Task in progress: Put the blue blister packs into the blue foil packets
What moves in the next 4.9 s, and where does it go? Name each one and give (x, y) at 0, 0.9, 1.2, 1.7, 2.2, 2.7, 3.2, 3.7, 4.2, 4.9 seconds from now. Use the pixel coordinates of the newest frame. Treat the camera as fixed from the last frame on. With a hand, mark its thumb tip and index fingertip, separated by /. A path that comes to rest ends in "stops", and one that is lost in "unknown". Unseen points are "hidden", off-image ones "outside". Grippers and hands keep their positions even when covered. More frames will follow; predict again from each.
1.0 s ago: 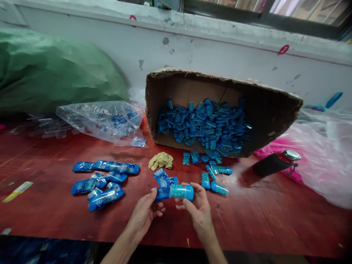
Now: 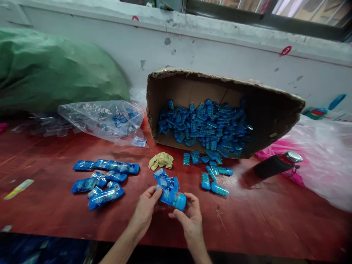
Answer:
blue blister pack: (176, 199) (173, 205) (173, 205) (173, 205) (173, 206) (173, 206) (173, 206) hidden hidden hidden
blue foil packet: (169, 197) (169, 200) (169, 201) (168, 201) (167, 202) (168, 202) (168, 204) (166, 206) (162, 203) (162, 206)
left hand: (161, 187)/(163, 189) (170, 199)/(176, 195) (171, 199)/(174, 198) (172, 201)/(176, 198) (172, 200)/(177, 199) (173, 201)/(177, 205) (171, 204)/(176, 206) (172, 207)/(175, 205) (167, 203)/(171, 198) (165, 207)/(170, 201)
right hand: (176, 210)/(183, 196) (173, 218)/(176, 185) (174, 215)/(176, 187) (176, 216)/(177, 190) (175, 217)/(175, 193) (173, 217)/(172, 197) (171, 216)/(170, 196) (177, 206)/(171, 197) (168, 215)/(167, 196) (163, 225)/(165, 196)

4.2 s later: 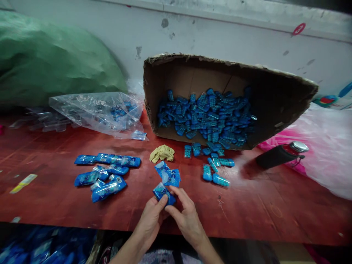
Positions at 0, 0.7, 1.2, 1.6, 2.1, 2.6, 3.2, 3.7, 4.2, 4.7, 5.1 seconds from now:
blue foil packet: (164, 194) (164, 197) (163, 195) (127, 196) (69, 197) stops
left hand: (168, 194)/(172, 190) (166, 198)/(171, 193) (165, 198)/(170, 194) (106, 174)/(97, 166) (159, 175)/(157, 163) (156, 177)/(153, 165) (157, 164)/(154, 153) (163, 184)/(158, 178) (166, 182)/(167, 184) (168, 179)/(168, 181) (169, 178)/(168, 183)
right hand: (170, 206)/(168, 188) (165, 215)/(167, 188) (165, 213)/(163, 190) (171, 174)/(169, 166) (171, 165)/(169, 156) (170, 177)/(170, 166) (172, 172)/(169, 165) (174, 181)/(170, 179) (169, 181)/(169, 187) (171, 181)/(171, 185) (172, 178)/(174, 187)

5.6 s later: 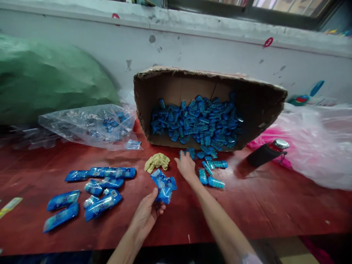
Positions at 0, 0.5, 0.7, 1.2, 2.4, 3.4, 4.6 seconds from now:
blue blister pack: (183, 154) (174, 168) (175, 166) (177, 168) (174, 166) (170, 198) (162, 205)
blue foil packet: (163, 195) (159, 199) (157, 197) (160, 199) (156, 202) (156, 199) (156, 196)
left hand: (160, 190)/(160, 196) (156, 193)/(157, 202) (154, 192)/(154, 200) (154, 193)/(157, 199) (150, 196)/(152, 206) (149, 195)/(151, 201) (159, 191)/(162, 188)
right hand: (176, 160)/(178, 155) (178, 174)/(178, 163) (174, 176)/(173, 164) (164, 204)/(163, 187) (174, 168)/(173, 159) (176, 203)/(179, 188) (168, 206)/(168, 191)

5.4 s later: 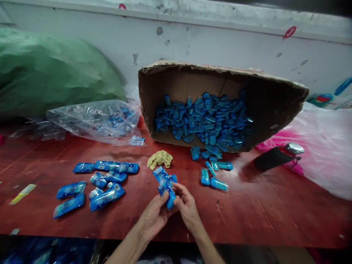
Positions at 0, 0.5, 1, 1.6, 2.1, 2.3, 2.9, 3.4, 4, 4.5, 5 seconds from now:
blue foil packet: (166, 192) (165, 192) (128, 178) (93, 169) stops
blue blister pack: (205, 177) (205, 177) (205, 177) (205, 177) (205, 177) (205, 177) (205, 177) (205, 177) (191, 176) (179, 191) (177, 193)
left hand: (169, 192)/(172, 191) (168, 194)/(174, 191) (127, 180)/(136, 174) (155, 183)/(154, 181) (162, 185)/(157, 180) (164, 183)/(164, 189) (164, 184)/(164, 189) (167, 185)/(166, 187) (160, 184)/(159, 191) stops
right hand: (173, 198)/(172, 185) (171, 204)/(170, 187) (169, 194)/(167, 182) (171, 172)/(170, 165) (172, 183)/(168, 181) (169, 185)/(167, 179) (167, 182)/(166, 189) (169, 183)/(171, 190) (195, 180)/(194, 174) (180, 185)/(180, 182) (177, 191)/(175, 191)

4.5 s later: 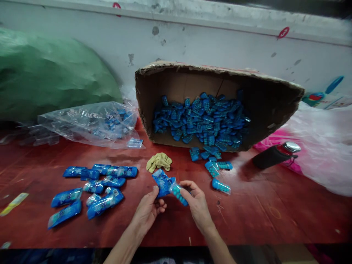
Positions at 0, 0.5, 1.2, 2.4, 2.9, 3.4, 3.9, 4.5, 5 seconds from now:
blue blister pack: (180, 194) (178, 197) (176, 201) (170, 203) (172, 202) hidden hidden hidden hidden
blue foil packet: (164, 191) (163, 192) (167, 196) (168, 197) (169, 196) (146, 187) (65, 184) stops
left hand: (160, 187)/(161, 194) (159, 186)/(161, 194) (163, 190)/(163, 191) (167, 195)/(173, 190) (171, 196)/(176, 194) (140, 186)/(149, 182) (149, 168)/(145, 160) (155, 181)/(150, 173) (165, 187)/(165, 191)
right hand: (180, 188)/(180, 185) (178, 195)/(175, 195) (176, 194)/(175, 192) (171, 210)/(171, 185) (173, 214)/(170, 184) (174, 204)/(170, 187) (163, 163)/(164, 159) (173, 183)/(170, 181) (169, 185)/(167, 186)

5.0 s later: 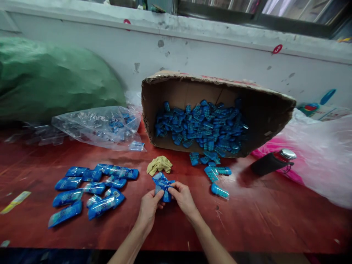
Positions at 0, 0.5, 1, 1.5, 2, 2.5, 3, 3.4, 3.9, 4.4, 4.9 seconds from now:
blue blister pack: (220, 191) (220, 191) (196, 181) (181, 192) (181, 193) (180, 194) (177, 198) (174, 198) (169, 202) (173, 207) (175, 206)
blue foil packet: (164, 192) (166, 193) (165, 200) (163, 196) (163, 195) (162, 194) (163, 194) (167, 195) (163, 197) (168, 201) (169, 200)
left hand: (165, 190)/(165, 194) (166, 191)/(165, 196) (163, 195)/(163, 203) (161, 193)/(162, 200) (160, 191)/(162, 198) (158, 190)/(161, 197) (158, 189)/(160, 194) (162, 188)/(165, 190) (164, 193)/(166, 190) (168, 201)/(174, 197) (170, 197)/(175, 202)
right hand: (169, 188)/(168, 189) (183, 187)/(183, 190) (194, 184)/(193, 177) (186, 191)/(189, 186) (185, 196)/(190, 191) (184, 202)/(188, 194) (181, 200)/(185, 196) (175, 205)/(178, 198) (172, 208)/(172, 196) (174, 220)/(170, 191) (175, 211)/(171, 193)

